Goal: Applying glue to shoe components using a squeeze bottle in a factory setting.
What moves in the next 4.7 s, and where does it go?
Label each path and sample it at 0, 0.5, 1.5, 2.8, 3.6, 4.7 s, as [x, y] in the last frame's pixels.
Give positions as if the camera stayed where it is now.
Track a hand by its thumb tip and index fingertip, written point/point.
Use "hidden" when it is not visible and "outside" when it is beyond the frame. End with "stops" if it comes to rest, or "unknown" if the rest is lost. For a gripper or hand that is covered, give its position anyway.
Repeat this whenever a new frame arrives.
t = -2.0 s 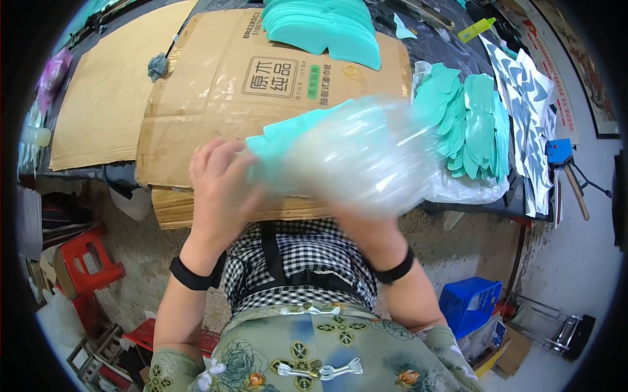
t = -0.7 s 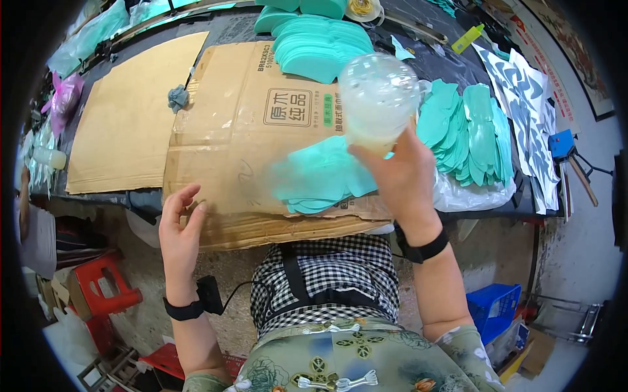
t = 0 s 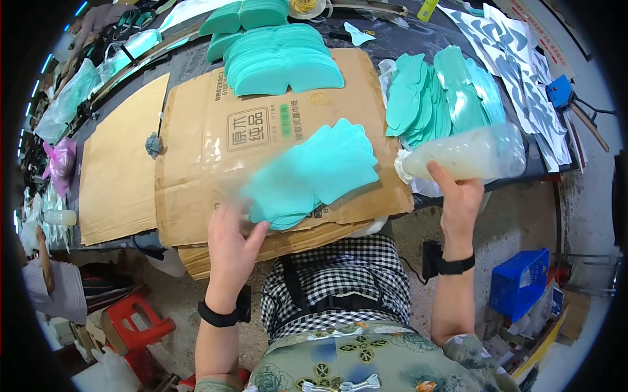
translucent glue squeeze bottle: [463, 157] [445, 149] [328, 94] [399, 75] [261, 317] [444, 181]
small stack of teal shoe pieces: [309, 176] [309, 176] [309, 176] [309, 176] [309, 176] [325, 167]
left hand: [264, 225]/[251, 205] [256, 204]/[252, 201] [274, 239]/[281, 223] [237, 203]/[208, 162] [161, 233]/[140, 214] [327, 190]/[326, 124]
right hand: [430, 163]/[440, 149] [407, 167]/[416, 147] [309, 143]/[320, 102] [361, 123]/[371, 102] [270, 281]/[241, 255] [415, 202]/[432, 166]

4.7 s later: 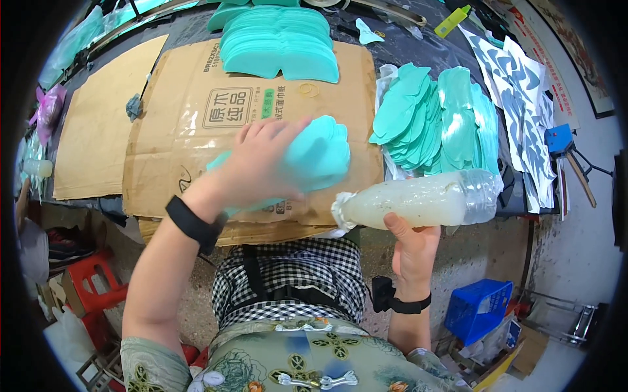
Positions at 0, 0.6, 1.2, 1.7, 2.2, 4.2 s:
translucent glue squeeze bottle: [420, 202] [355, 218] [356, 230] [376, 233] [407, 239] [443, 207]
small stack of teal shoe pieces: [299, 162] [280, 165] [280, 167] [288, 180] [289, 187] [275, 176]
left hand: [296, 185]/[309, 117] [256, 151]/[233, 153] [264, 180]/[247, 162] [266, 182]/[278, 174] [272, 202]/[285, 186] unknown
right hand: [384, 217]/[410, 184] [348, 235]/[345, 204] [347, 248]/[346, 217] [367, 247]/[364, 220] [399, 253]/[399, 225] [440, 228]/[430, 186]

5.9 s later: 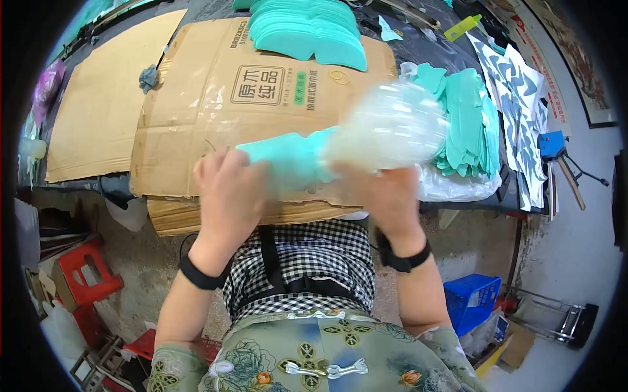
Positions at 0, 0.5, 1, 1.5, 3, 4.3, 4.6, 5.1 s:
translucent glue squeeze bottle: [388, 129] [357, 156] [248, 159] [286, 124] [250, 194] [474, 196] [430, 159] [302, 120]
teal shoe piece: hidden hidden hidden hidden hidden [331, 112] [301, 147] [290, 161]
left hand: [261, 176]/[263, 163] [179, 185]/[173, 168] [209, 166]/[208, 153] [179, 175]/[178, 160] [276, 135]/[280, 126] [285, 136]/[298, 127] [281, 201]/[294, 178] [240, 202]/[247, 187]
right hand: [340, 165]/[355, 136] [309, 185]/[310, 155] [288, 184]/[293, 138] [276, 164]/[294, 120] [259, 205]/[265, 172] [468, 199]/[477, 176] [361, 163]/[395, 125] [295, 164]/[294, 132]

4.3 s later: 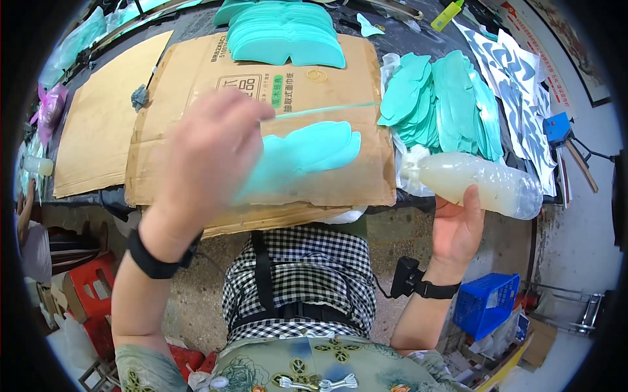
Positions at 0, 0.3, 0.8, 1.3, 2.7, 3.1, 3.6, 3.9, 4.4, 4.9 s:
translucent glue squeeze bottle: [473, 183] [412, 144] [274, 121] [343, 128] [452, 145] [467, 185] [456, 159] [330, 116] [293, 158] [333, 162]
teal shoe piece: [309, 111] [288, 152] [278, 167] [278, 167] [278, 167] [278, 167] hidden hidden hidden hidden
teal shoe piece: hidden hidden hidden hidden [287, 51] [287, 51] [289, 151] [266, 159] [244, 167] [244, 167]
left hand: [252, 137]/[263, 126] [265, 205]/[275, 181] [225, 209]/[230, 193] [158, 199]/[154, 187] [215, 57]/[204, 29] [255, 49]/[249, 8] [259, 163]/[250, 127] [243, 171]/[240, 157] [188, 182]/[183, 165] [155, 195]/[149, 184]
right hand: [466, 187]/[475, 161] [336, 157]/[370, 113] [271, 165]/[266, 133] [289, 162]/[297, 135] [399, 152]/[419, 129] [438, 185]/[459, 162] [415, 165]/[446, 125] [279, 162]/[294, 129] [272, 176]/[268, 143] [282, 181]/[293, 142]

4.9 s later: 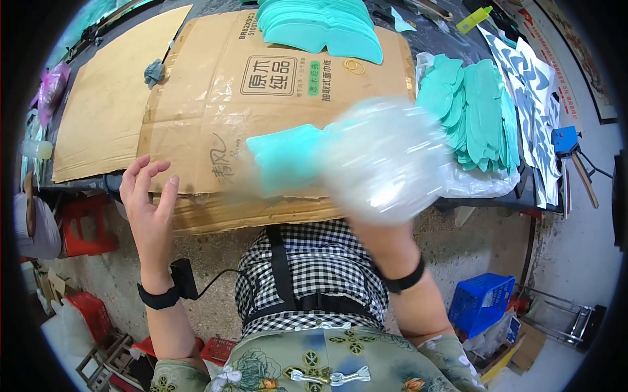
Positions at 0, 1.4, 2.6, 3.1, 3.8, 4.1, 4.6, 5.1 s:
translucent glue squeeze bottle: [383, 162] [484, 186] [357, 94] [271, 187] [281, 77] [229, 111] [500, 181] [511, 199]
teal shoe piece: [326, 39] [351, 140] [307, 156] [361, 130] stops
teal shoe piece: hidden [328, 40] [328, 40] [328, 40] [328, 40] [328, 40] [328, 40] [311, 15]
left hand: [171, 181]/[163, 169] [343, 164]/[345, 126] [258, 170]/[266, 159] [188, 172]/[189, 157] [116, 178]/[117, 164] [104, 94]/[108, 83] [261, 44]/[243, 20] [257, 20]/outside
right hand: [325, 176]/[343, 136] [457, 183]/[470, 166] [318, 151]/[337, 118] [285, 181]/[281, 141] [267, 130]/[279, 76] [265, 164]/[272, 116] [493, 178]/[505, 164] [506, 199]/[514, 180]

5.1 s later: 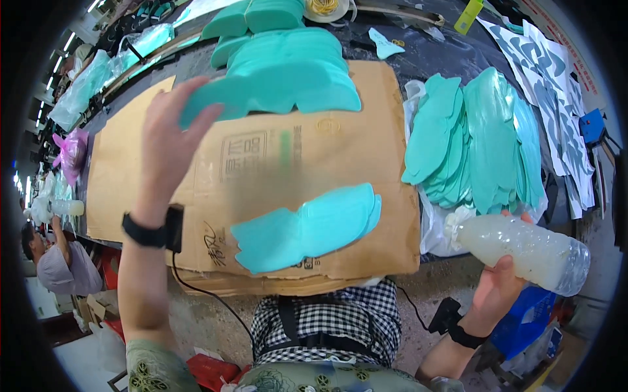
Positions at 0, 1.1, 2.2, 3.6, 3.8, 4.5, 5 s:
translucent glue squeeze bottle: [520, 250] [393, 194] [358, 198] [462, 252] [417, 211] [388, 206] [385, 236]
teal shoe piece: [255, 93] [281, 239] [281, 239] hidden hidden hidden hidden
teal shoe piece: hidden [293, 97] [293, 97] [305, 219] [300, 225] [293, 233] [286, 235]
left hand: [214, 108]/[204, 84] [231, 260]/[225, 247] [187, 251]/[184, 243] [260, 245]/[267, 232] [271, 265]/[279, 245] [271, 261]/[266, 238] [185, 259]/[180, 242]
right hand: [509, 258]/[529, 220] [339, 224]/[338, 206] [309, 238]/[321, 204] [410, 263]/[449, 216] [341, 240]/[358, 207] [321, 240]/[329, 216] [325, 247]/[331, 221]

